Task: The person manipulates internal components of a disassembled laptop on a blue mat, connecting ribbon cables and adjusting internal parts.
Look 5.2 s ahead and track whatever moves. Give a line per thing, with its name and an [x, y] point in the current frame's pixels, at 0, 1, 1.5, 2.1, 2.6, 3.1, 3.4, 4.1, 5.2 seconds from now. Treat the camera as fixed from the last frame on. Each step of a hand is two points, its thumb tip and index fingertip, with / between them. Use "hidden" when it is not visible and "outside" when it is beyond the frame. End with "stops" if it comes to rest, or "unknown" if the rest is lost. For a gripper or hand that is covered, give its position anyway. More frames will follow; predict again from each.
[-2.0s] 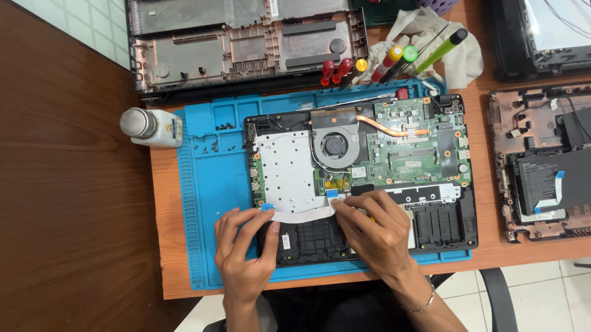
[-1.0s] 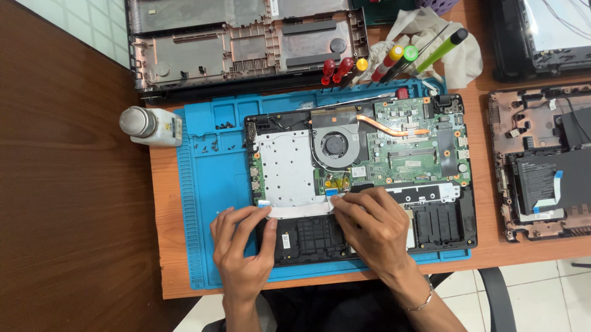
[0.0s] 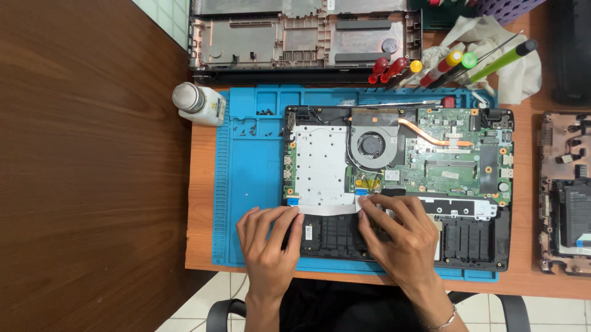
left hand: [300, 217]/[296, 210] [289, 202]/[287, 193] [288, 201]/[287, 194] [297, 219]/[283, 211] [297, 218]/[286, 208] [297, 218]/[286, 208] [297, 216]/[288, 207] [298, 218]/[293, 207] [297, 217]/[294, 207]

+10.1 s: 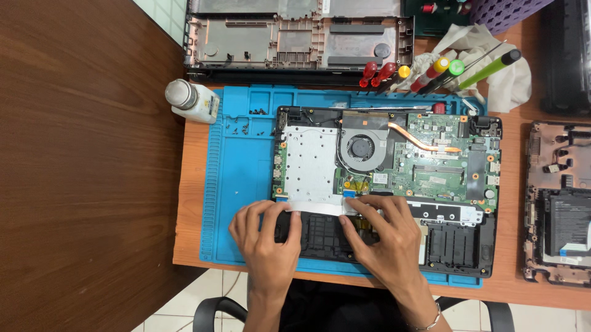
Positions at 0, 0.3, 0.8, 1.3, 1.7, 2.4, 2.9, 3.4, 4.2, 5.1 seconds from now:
left hand: [296, 213]/[286, 206] [294, 216]/[288, 211] [288, 215]/[274, 208] [286, 210]/[275, 208] [283, 209]/[275, 208] [339, 219]/[342, 201] stops
right hand: [346, 218]/[351, 199] [345, 217]/[351, 199] [344, 217]/[350, 199] [345, 218]/[350, 201] [347, 216]/[353, 209] [352, 216]/[355, 209] [353, 215]/[356, 208] [353, 217]/[354, 208] [356, 212]/[354, 185] [355, 214]/[349, 185]

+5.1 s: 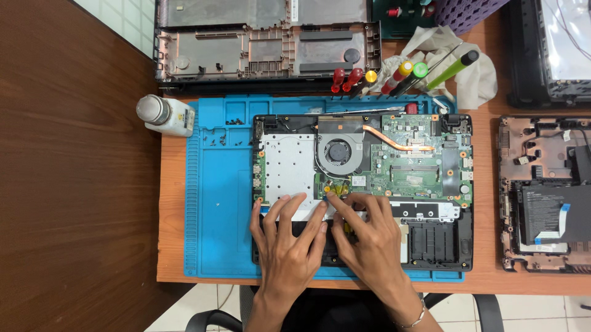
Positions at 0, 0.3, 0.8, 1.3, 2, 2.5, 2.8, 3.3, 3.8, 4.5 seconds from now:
wide white ribbon cable with blue ends: [300, 214] [300, 214] [298, 215] [293, 217] [287, 218] [286, 217] [286, 217] [286, 217] [292, 219] [292, 219]
left hand: [323, 226]/[324, 204] [322, 226]/[323, 205] [320, 227]/[321, 206] [256, 227]/[252, 221] [260, 233]/[256, 221] stops
right hand: [337, 220]/[328, 192] [338, 222]/[330, 195] [340, 219]/[334, 202] [324, 226]/[322, 210] [276, 241]/[266, 221] [271, 243]/[264, 222] [274, 241]/[264, 220] [273, 242]/[263, 219] [272, 245]/[267, 221] [273, 242]/[267, 222]

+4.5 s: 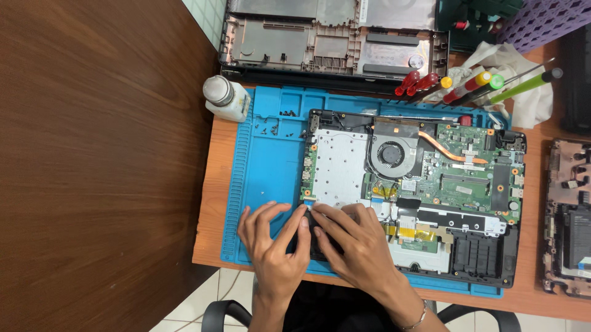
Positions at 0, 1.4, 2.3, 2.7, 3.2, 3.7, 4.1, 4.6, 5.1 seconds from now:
narrow L-shaped white ribbon cable: [586, 261] [586, 261] [586, 261] [586, 261] [586, 261] [586, 261] [586, 261] [570, 253] [559, 251]
left hand: [305, 221]/[304, 209] [256, 204]/[252, 193] [220, 212]/[223, 222] [238, 217]/[214, 197] [307, 206]/[301, 196] [409, 210]/[407, 208] [514, 241]/[511, 233] outside outside
right hand: [318, 232]/[316, 211] [380, 234]/[378, 216] [303, 238]/[296, 219] [305, 235]/[300, 214] [364, 224]/[368, 201] [485, 235]/[501, 223] outside outside outside

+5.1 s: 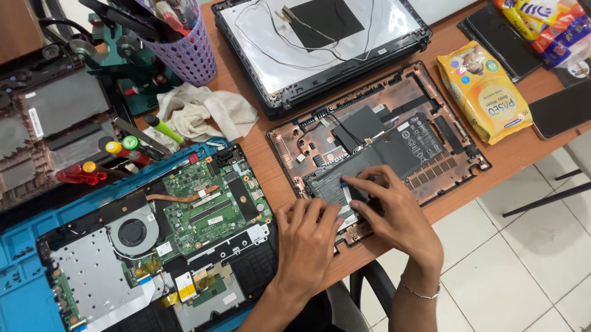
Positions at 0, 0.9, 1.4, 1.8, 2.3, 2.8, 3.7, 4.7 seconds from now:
narrow L-shaped white ribbon cable: [349, 204] [270, 242] [236, 271] [232, 274] [229, 273] [226, 270] [220, 275] [229, 258]
left hand: [342, 224]/[338, 208] [248, 269]/[246, 266] [214, 303]/[206, 294] [213, 304]/[205, 297] [211, 302]/[200, 295] [207, 298]/[197, 293] [200, 305]/[188, 302] [209, 283]/[197, 281]
right hand: [350, 207]/[345, 179] [265, 232]/[273, 216] [229, 268]/[229, 255] [226, 278]/[218, 261] [225, 256]/[217, 243] [208, 245]/[204, 236] [213, 241]/[206, 233] [218, 247]/[213, 238]

